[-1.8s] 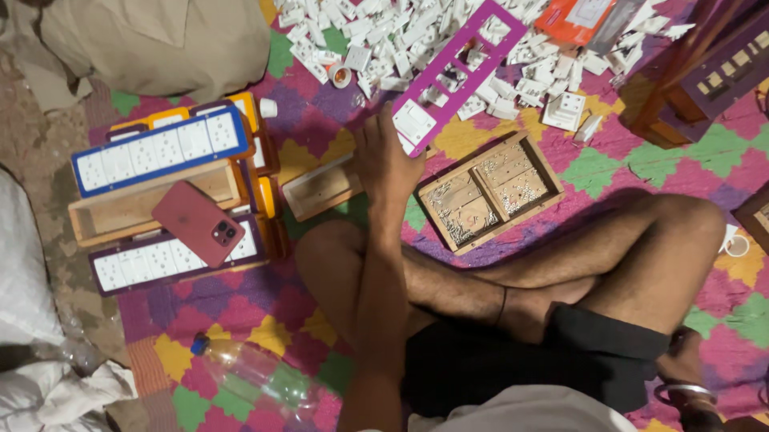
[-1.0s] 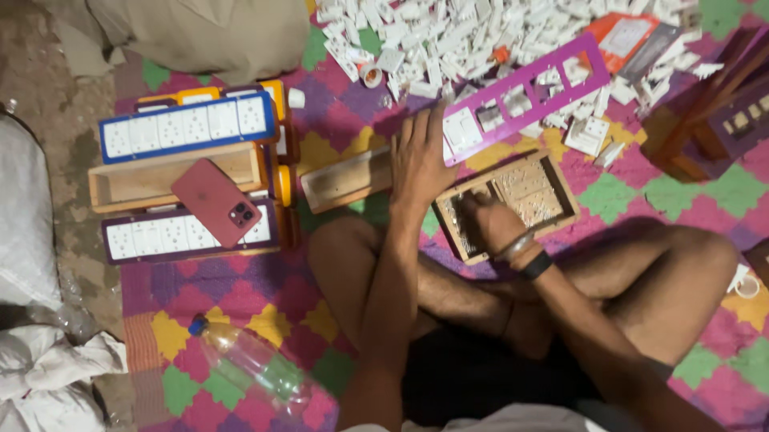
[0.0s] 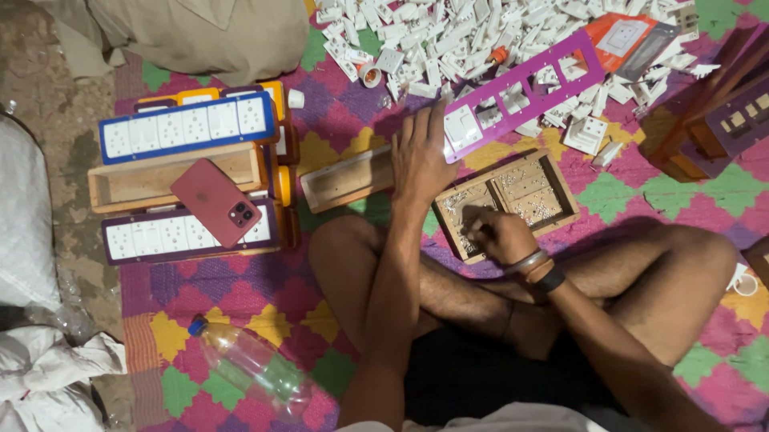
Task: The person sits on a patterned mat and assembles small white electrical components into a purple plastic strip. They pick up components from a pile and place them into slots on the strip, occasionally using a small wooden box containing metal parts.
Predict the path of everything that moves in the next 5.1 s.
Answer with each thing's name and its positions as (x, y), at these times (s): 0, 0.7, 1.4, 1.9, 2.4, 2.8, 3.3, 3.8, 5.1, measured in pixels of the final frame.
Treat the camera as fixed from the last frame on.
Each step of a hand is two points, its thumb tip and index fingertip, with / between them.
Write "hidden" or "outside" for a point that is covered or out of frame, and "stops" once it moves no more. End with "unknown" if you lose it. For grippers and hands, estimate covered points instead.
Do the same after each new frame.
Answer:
purple plastic switchboard strip: (509, 102) (513, 108) (514, 114) (515, 113) (511, 116) (520, 116) (497, 92) (510, 94) (456, 78)
left hand: (458, 159)/(442, 100) (465, 162)/(444, 97) (455, 165)/(451, 97) (462, 158)/(449, 94) (470, 157)/(453, 95) (486, 152)/(455, 96) (460, 147)/(436, 102) (501, 172)/(501, 120) (404, 124)/(441, 102)
right hand: (471, 236)/(471, 227) (471, 115)/(464, 113) (466, 134)/(462, 123) (476, 120)/(469, 115) (469, 121)/(472, 108) (469, 123)/(474, 112) (528, 88)/(544, 82) (537, 76)/(544, 63) (514, 212)/(517, 212)

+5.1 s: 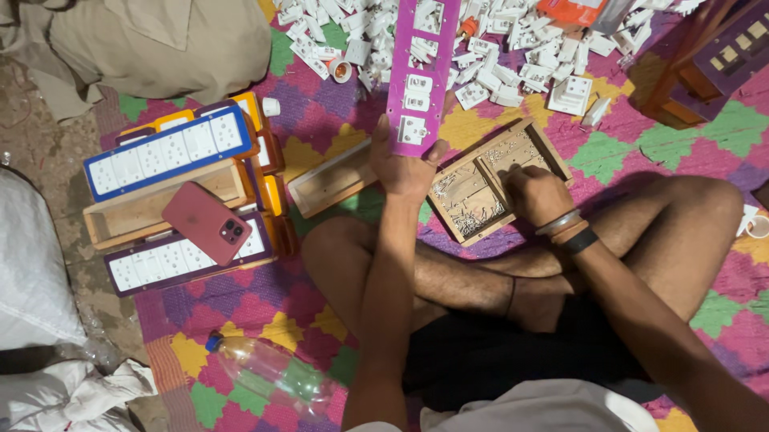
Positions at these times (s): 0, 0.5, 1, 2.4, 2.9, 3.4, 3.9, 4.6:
purple plastic switchboard strip: (423, 58) (430, 56) (437, 58) (449, 61) (452, 62) (450, 55) (429, 52) (429, 58)
left hand: (378, 113)/(412, 85) (390, 113)/(413, 110) (394, 117)/(423, 111) (421, 118)/(436, 92) (426, 115)/(433, 84) (408, 113)/(424, 89) (383, 115)/(417, 87) (387, 114)/(421, 87)
right hand: (508, 184)/(512, 183) (489, 128)/(496, 127) (432, 76)/(444, 62) (454, 61)/(466, 49) (457, 62)/(473, 55) (472, 61)/(488, 54) (517, 190)/(526, 187) (532, 191)/(538, 191)

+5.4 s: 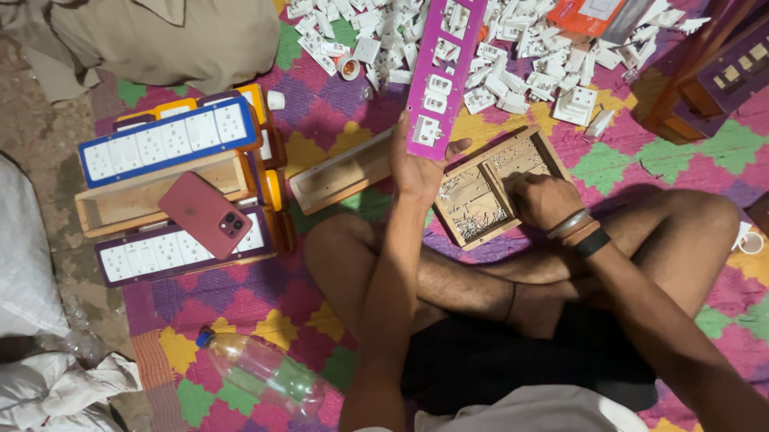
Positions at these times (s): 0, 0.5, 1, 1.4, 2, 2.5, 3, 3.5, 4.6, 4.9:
left hand: (400, 116)/(432, 91) (407, 118)/(439, 95) (408, 116)/(444, 104) (405, 116)/(441, 100) (394, 114)/(433, 104) (400, 113)/(437, 103) (403, 114)/(437, 105) (397, 112)/(431, 99) stops
right hand: (515, 196)/(512, 190) (505, 108)/(499, 109) (474, 90)/(473, 94) (472, 89)/(472, 96) (460, 90)/(460, 82) (463, 95)/(473, 82) (472, 122)/(476, 82) (468, 141)/(464, 104) (520, 191)/(525, 190) (516, 194)/(517, 189)

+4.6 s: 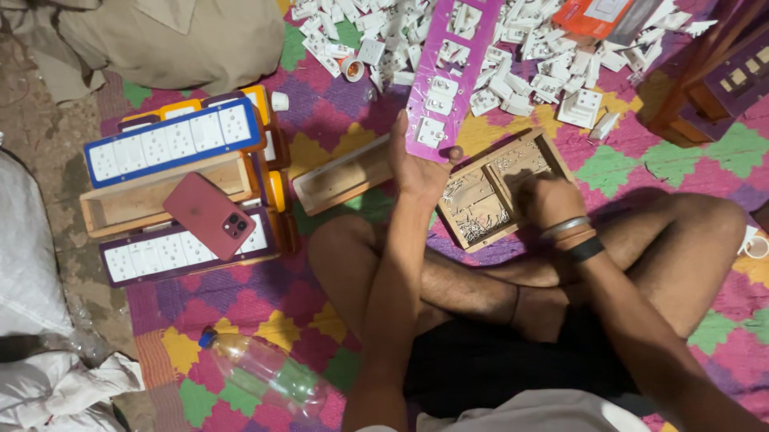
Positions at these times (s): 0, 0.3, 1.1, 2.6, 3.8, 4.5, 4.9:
purple plastic switchboard strip: (451, 65) (447, 65) (458, 67) (450, 66) (447, 40) (454, 43) (465, 46)
left hand: (397, 113)/(430, 99) (397, 116)/(429, 101) (411, 116)/(446, 107) (399, 114)/(428, 107) (395, 111)/(426, 102) (401, 110)/(428, 102) (406, 112)/(433, 104)
right hand: (523, 194)/(528, 192) (519, 196)/(520, 192) (472, 109)/(468, 114) (472, 151)/(462, 131) (519, 190)/(521, 189) (465, 114)/(466, 114) (446, 94)/(449, 89)

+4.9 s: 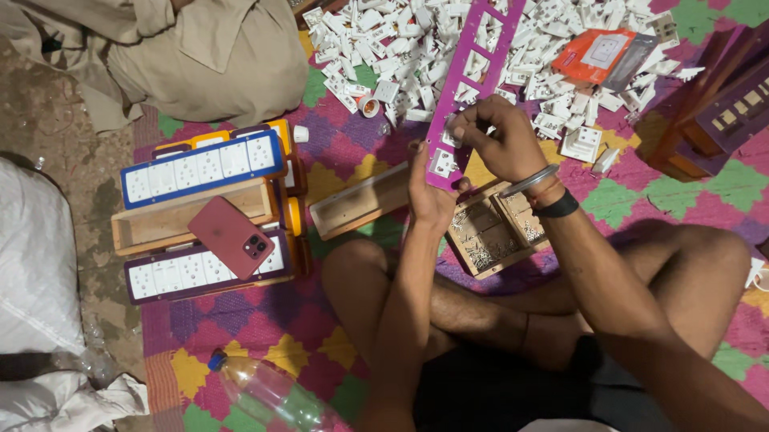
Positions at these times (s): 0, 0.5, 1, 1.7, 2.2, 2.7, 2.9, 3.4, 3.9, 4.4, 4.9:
purple plastic switchboard strip: (472, 89) (480, 85) (476, 83) (479, 88) (480, 91) (484, 92) (480, 94) (490, 90) (486, 90) stops
left hand: (418, 146)/(442, 140) (426, 144)/(449, 140) (422, 146)/(433, 134) (428, 143)/(446, 139) (431, 144)/(442, 143) (433, 143)/(442, 143) (430, 145)/(439, 145) (438, 144)/(442, 141) (446, 147)/(451, 142) (449, 136)/(459, 144) (451, 144)/(456, 145)
right hand: (455, 130)/(458, 126) (453, 134)/(456, 129) (449, 138)/(452, 128) (447, 138)/(455, 132) (448, 137)/(457, 132) (448, 131)/(460, 128) (446, 133)/(457, 133) (460, 124)/(476, 118) (467, 123)/(487, 117) (472, 132)/(488, 119) (474, 132)/(488, 120)

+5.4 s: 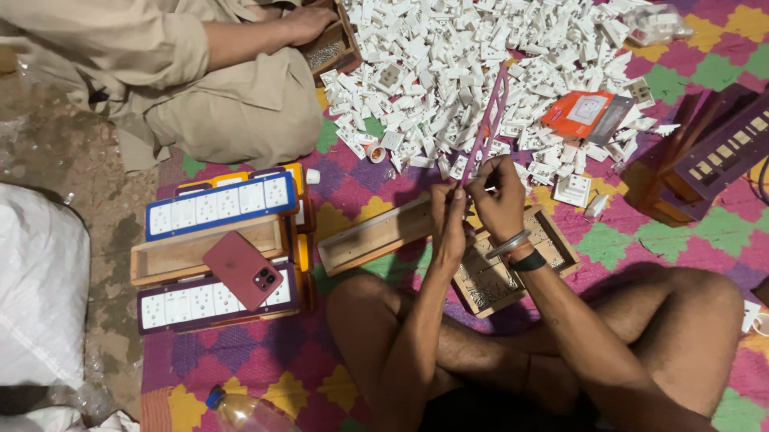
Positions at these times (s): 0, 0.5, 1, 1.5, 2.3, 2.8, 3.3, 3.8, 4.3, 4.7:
purple plastic switchboard strip: (483, 144) (490, 143) (492, 139) (488, 139) (435, 145) (385, 132) (416, 146) (433, 145) (445, 152) (493, 161)
white square socket module: hidden hidden hidden hidden hidden hidden hidden (517, 53) (516, 104) (508, 172)
left hand: (456, 190)/(459, 193) (463, 188)/(466, 186) (471, 195)/(471, 187) (440, 193)/(449, 187) (420, 197)/(387, 175) (393, 199)/(348, 176) (416, 206)/(372, 180) (424, 205)/(383, 174) (427, 196)/(395, 173) (455, 208)/(429, 168)
right hand: (473, 182)/(483, 175) (477, 180)/(490, 177) (480, 183)/(492, 183) (504, 158)/(501, 163) (495, 171)/(494, 171) (474, 99)/(480, 61) (478, 68)/(475, 47) (502, 56)/(508, 37) (529, 123)/(537, 93) (520, 165)/(509, 152)

